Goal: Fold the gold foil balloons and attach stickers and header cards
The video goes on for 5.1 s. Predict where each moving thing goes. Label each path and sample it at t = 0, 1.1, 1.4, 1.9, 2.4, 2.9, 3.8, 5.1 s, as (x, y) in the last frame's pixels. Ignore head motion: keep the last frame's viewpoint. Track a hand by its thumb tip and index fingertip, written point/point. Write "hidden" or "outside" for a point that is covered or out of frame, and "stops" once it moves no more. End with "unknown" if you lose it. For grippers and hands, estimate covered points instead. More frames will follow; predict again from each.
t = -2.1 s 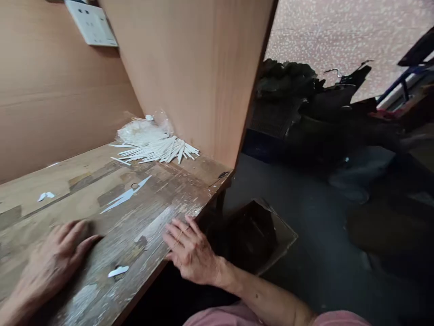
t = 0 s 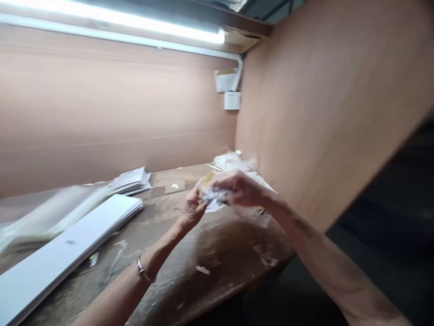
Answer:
stack of gold foil balloons: (212, 185) (180, 213) (180, 215) (180, 215) (176, 217) (163, 224) (162, 228) (187, 193)
clear plastic bag: (227, 199) (154, 230) (167, 218) (173, 209) (159, 217) (118, 238) (132, 242) (189, 182)
left hand: (211, 199)/(211, 186) (187, 261)/(189, 240) (177, 226)/(175, 240) (174, 207)/(173, 214) (180, 216)/(175, 224) (181, 256)/(183, 257) (168, 261)/(166, 262) (182, 194)/(180, 208)
right hand: (217, 199)/(211, 204) (203, 230)/(204, 234) (211, 210)/(213, 216) (202, 193)/(206, 202) (192, 203)/(194, 210) (179, 265)/(183, 251) (176, 224)/(174, 219) (210, 159)/(212, 168)

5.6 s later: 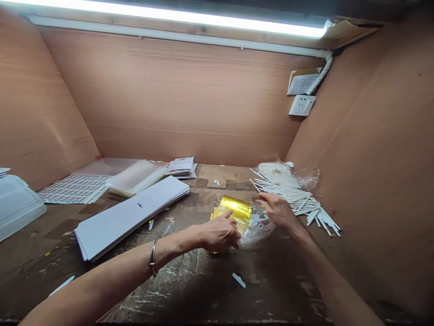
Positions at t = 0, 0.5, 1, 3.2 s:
stack of gold foil balloons: (234, 214) (219, 226) (220, 226) (229, 232)
clear plastic bag: (251, 225) (224, 240) (218, 265) (246, 238)
left hand: (234, 245)/(229, 246) (210, 262)/(213, 265) (209, 314)/(195, 291) unknown
right hand: (259, 201)/(256, 199) (229, 213)/(226, 202) (237, 204)/(235, 200) (241, 230)/(244, 232)

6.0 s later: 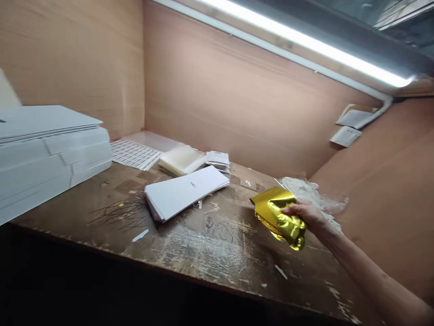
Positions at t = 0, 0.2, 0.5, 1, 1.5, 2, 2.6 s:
stack of gold foil balloons: (278, 216) (269, 195) (277, 214) (269, 219) (274, 216) (272, 211) (265, 209)
right hand: (282, 210)/(280, 213) (280, 212)/(277, 214) (277, 225)/(272, 227) (282, 225)/(279, 225) (277, 204)/(270, 202) (267, 191)/(257, 189) (278, 217)/(280, 209)

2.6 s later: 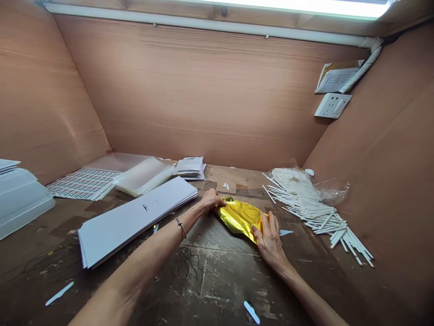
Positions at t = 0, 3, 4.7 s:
stack of gold foil balloons: (241, 218) hidden (284, 176)
right hand: (256, 226)/(261, 214) (258, 216)/(265, 211) (268, 195)/(265, 195)

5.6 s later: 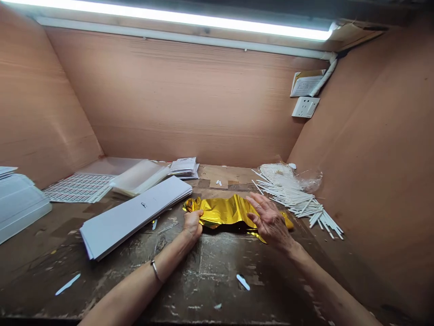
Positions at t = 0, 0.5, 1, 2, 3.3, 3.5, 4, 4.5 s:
stack of gold foil balloons: (235, 213) (234, 213) (230, 215) (172, 205) (172, 205) (172, 205) (172, 205) (231, 212)
sheet of printed stickers: (79, 187) (79, 187) (79, 187) (79, 187) (74, 189) (73, 179) (240, 220) (276, 216)
left hand: (205, 211)/(202, 207) (206, 212)/(203, 207) (223, 231)/(218, 209) (113, 185)/(113, 186) (59, 201)/(69, 197) (75, 185)/(83, 182) (231, 251)/(234, 243) (198, 233)/(204, 213)
right hand: (247, 220)/(245, 207) (249, 230)/(246, 214) (243, 226)/(240, 208) (172, 237)/(164, 230) (149, 217)/(144, 221) (196, 214)/(193, 217) (248, 210)/(246, 213) (291, 213)/(288, 210)

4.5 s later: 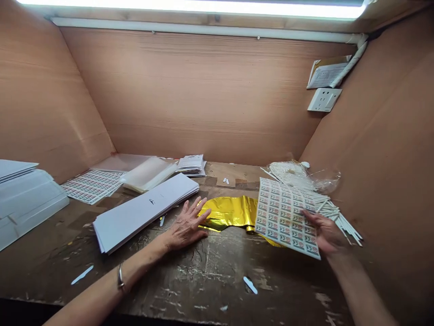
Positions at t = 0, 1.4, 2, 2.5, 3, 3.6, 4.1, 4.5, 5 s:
stack of gold foil balloons: (239, 213) (240, 213) (242, 211) (246, 209) (229, 210) (229, 210) (254, 215) (255, 216) (249, 217)
sheet of printed stickers: (287, 217) hidden (291, 223) (292, 219) (265, 211) (197, 264) (158, 254) (156, 251) (154, 246)
left hand: (204, 231)/(210, 211) (204, 226)/(215, 224) (206, 223)/(217, 220) (209, 219)/(214, 218) (200, 198)/(204, 200) (196, 219)/(193, 219) (183, 207)/(186, 209) unknown

